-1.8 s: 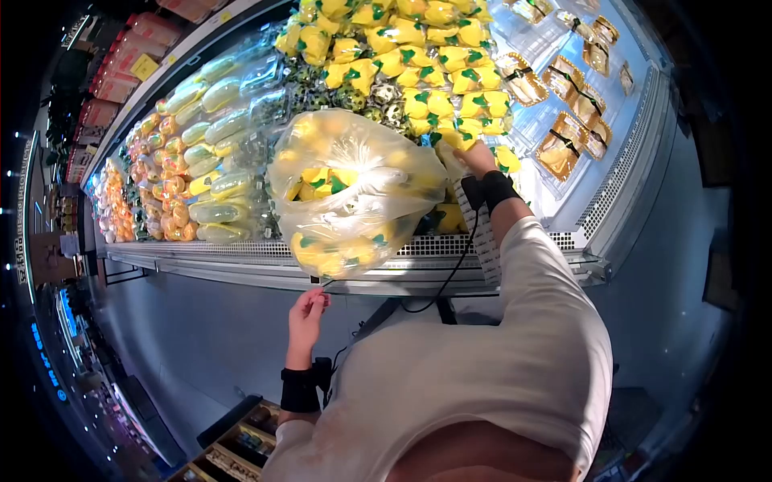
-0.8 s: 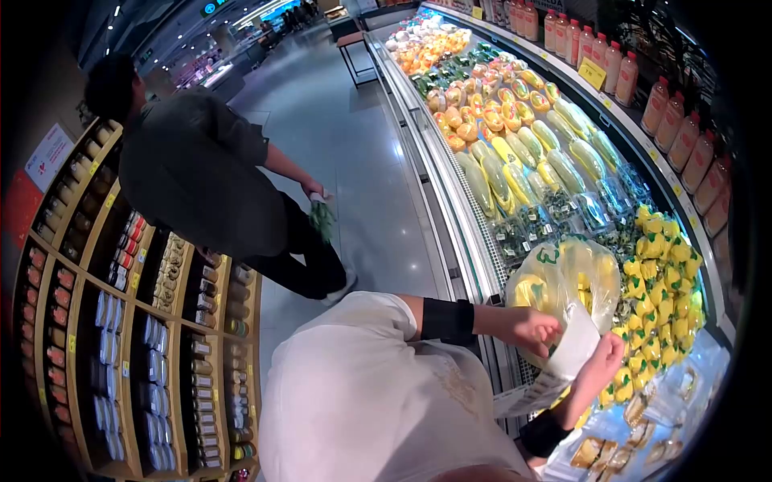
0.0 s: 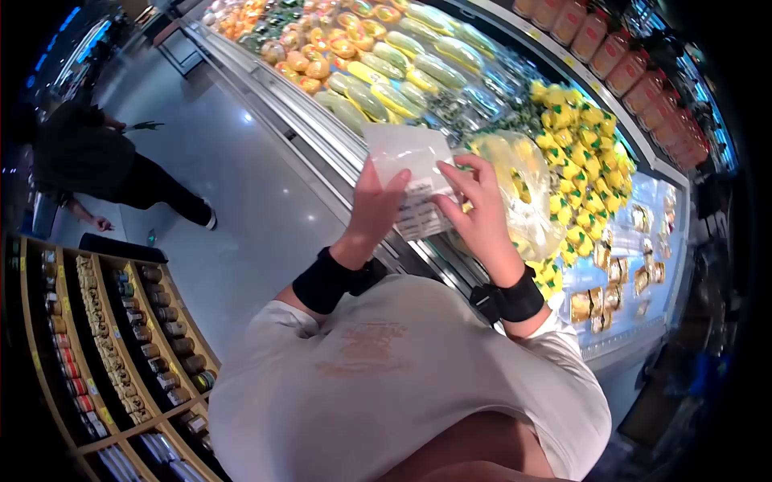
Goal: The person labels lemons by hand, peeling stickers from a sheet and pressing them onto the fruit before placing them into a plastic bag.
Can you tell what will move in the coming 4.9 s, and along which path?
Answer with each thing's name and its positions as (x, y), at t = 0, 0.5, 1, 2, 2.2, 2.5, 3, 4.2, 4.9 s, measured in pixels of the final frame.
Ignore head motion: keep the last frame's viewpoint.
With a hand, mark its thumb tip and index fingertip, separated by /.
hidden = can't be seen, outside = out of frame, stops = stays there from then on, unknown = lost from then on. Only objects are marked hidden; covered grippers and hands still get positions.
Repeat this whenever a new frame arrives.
white sticker sheet: (414, 181) (404, 195) (411, 187) (399, 233) (398, 233) (392, 234) (414, 215) (483, 258) (478, 229)
wrapped lemon two-pack: hidden hidden hidden hidden hidden (511, 186) (581, 176) (444, 227) (444, 234)
left hand: (406, 169)/(403, 145) (395, 166)/(373, 126) (414, 188)/(409, 158) (383, 217)/(385, 203) (385, 218)/(380, 191) (378, 217)/(364, 182) (395, 205)/(406, 199) (442, 211)/(462, 202) (429, 210)/(460, 198)
right hand: (439, 197)/(444, 165) (428, 185)/(428, 166) (434, 188)/(437, 172) (498, 196)/(500, 195) (495, 207)/(497, 206) (506, 191)/(512, 175) (592, 189)/(606, 167) (497, 223)/(511, 180) (477, 238)/(484, 225)

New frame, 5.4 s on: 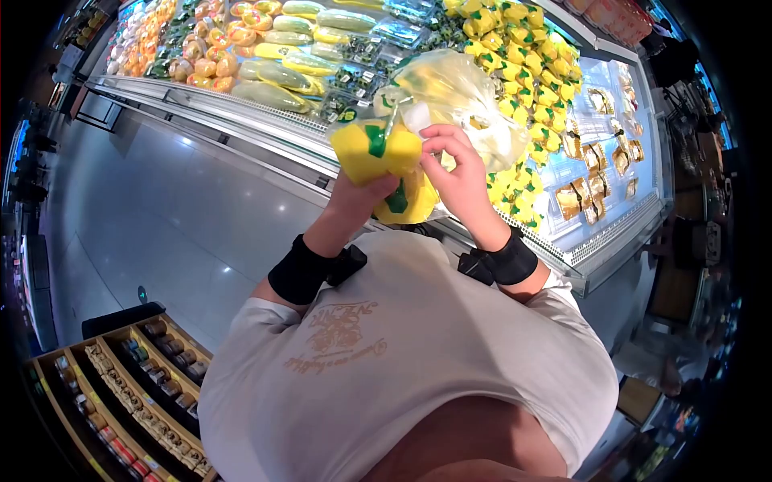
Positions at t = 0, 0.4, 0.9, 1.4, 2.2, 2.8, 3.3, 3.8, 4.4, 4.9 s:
white sticker sheet: (415, 118) (345, 118) (327, 122) (316, 125) (345, 128) (435, 179) (436, 203) (396, 238) (388, 236) (386, 257)
wrapped lemon two-pack: (386, 166) (391, 151) (393, 148) (391, 152) (355, 174) (461, 201) (547, 189) (524, 173) (530, 172) (533, 171)
left hand: (392, 177)/(392, 144) (411, 176)/(388, 139) (409, 165)/(368, 120) (404, 159)/(361, 121) (384, 195)/(374, 161) (432, 163)/(433, 156) (437, 187)/(413, 171) (390, 215)/(361, 209) (378, 220)/(355, 216) (378, 236)/(358, 234)
right hand: (421, 155)/(424, 148) (477, 118)/(478, 115) (401, 142)/(408, 136) (381, 156)/(407, 101) (375, 200)/(377, 135) (480, 211)/(473, 182) (558, 185)/(551, 188) (530, 160)/(520, 165) (549, 179)/(546, 190) (547, 175)/(540, 188)

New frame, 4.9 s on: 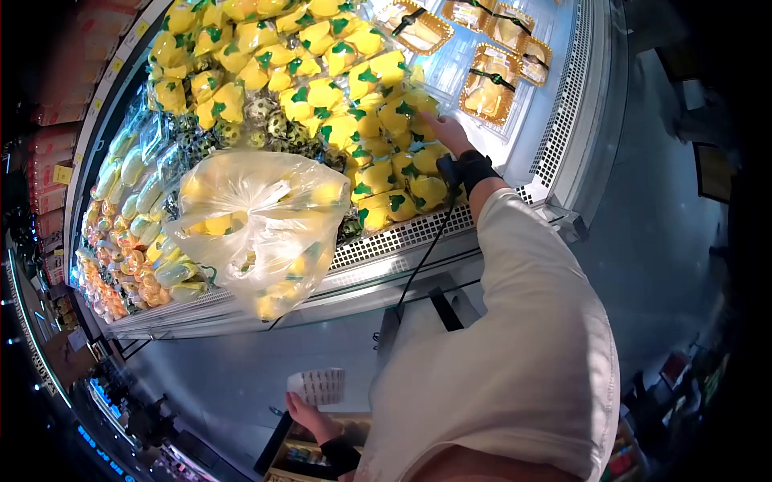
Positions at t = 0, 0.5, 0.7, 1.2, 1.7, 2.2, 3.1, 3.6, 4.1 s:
white sticker sheet: (317, 387) (299, 377) (306, 387) (314, 395) (311, 396) (303, 391) (291, 366) (269, 362) (268, 381)
wrapped lemon two-pack: (408, 114) (410, 112) (410, 112) (410, 112) (410, 112) (410, 112) (406, 114) (406, 109) (370, 86)
left hand: (291, 393)/(288, 387) (277, 389)/(272, 383) (282, 397)/(278, 390) (290, 409)/(286, 402) (289, 409)/(291, 403) (284, 399)/(281, 392) (269, 376)/(277, 371) (246, 372)/(243, 365) (247, 391)/(241, 381)
right hand: (422, 112)/(436, 122) (445, 104)/(454, 113) (443, 100)/(447, 111) (350, 118)/(360, 116) (337, 147)/(335, 150) (339, 173)/(337, 163) (412, 128)/(421, 120) (415, 122)/(424, 119) (414, 112)/(423, 124)

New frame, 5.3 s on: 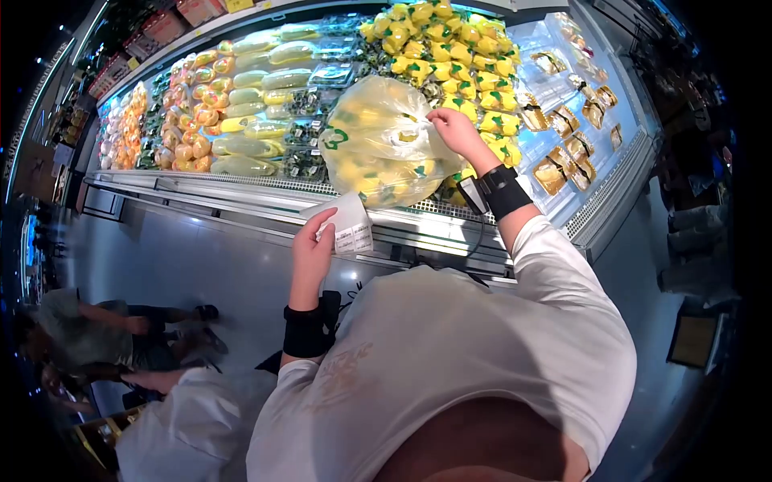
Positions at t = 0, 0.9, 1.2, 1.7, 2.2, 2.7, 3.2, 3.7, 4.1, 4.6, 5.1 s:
white sticker sheet: (344, 224) (323, 253) (322, 251) (324, 258) (320, 259) (328, 243) (337, 242) (347, 240) (358, 239) (361, 210) (368, 198)
wrapped lemon two-pack: hidden hidden hidden hidden hidden (428, 93) (371, 217) (325, 276) (321, 258) (321, 249) (331, 244)
left hand: (332, 222)/(335, 208) (307, 250)/(305, 237) (309, 248)/(307, 236) (306, 254)/(304, 241) (301, 258)/(298, 244) (306, 237)/(306, 228) (307, 227)/(350, 210) (297, 271)/(317, 242) (279, 250)/(311, 216) (280, 245)/(305, 205) (296, 233)/(320, 201)
right hand: (434, 116)/(429, 113) (385, 131)/(387, 125) (374, 145)/(368, 139) (375, 139)/(366, 134) (398, 118)/(393, 98) (446, 92)/(446, 79) (382, 203)/(340, 148) (323, 281)/(304, 224) (358, 245)/(346, 213) (362, 237)/(353, 224) (367, 233)/(358, 224)

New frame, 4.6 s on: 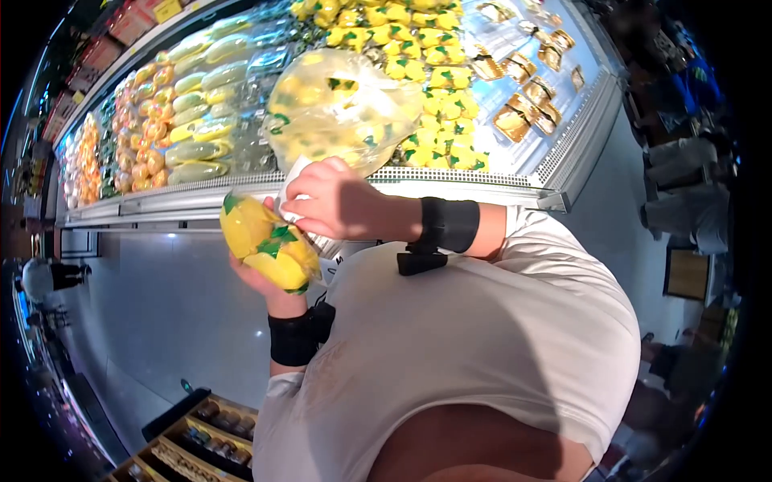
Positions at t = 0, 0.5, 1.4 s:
white sticker sheet: (299, 193) (305, 178) (305, 175)
wrapped lemon two-pack: (268, 242) (277, 234) (278, 230)
left hand: (226, 247)/(242, 200) (238, 232)/(257, 192) (242, 231)/(260, 188)

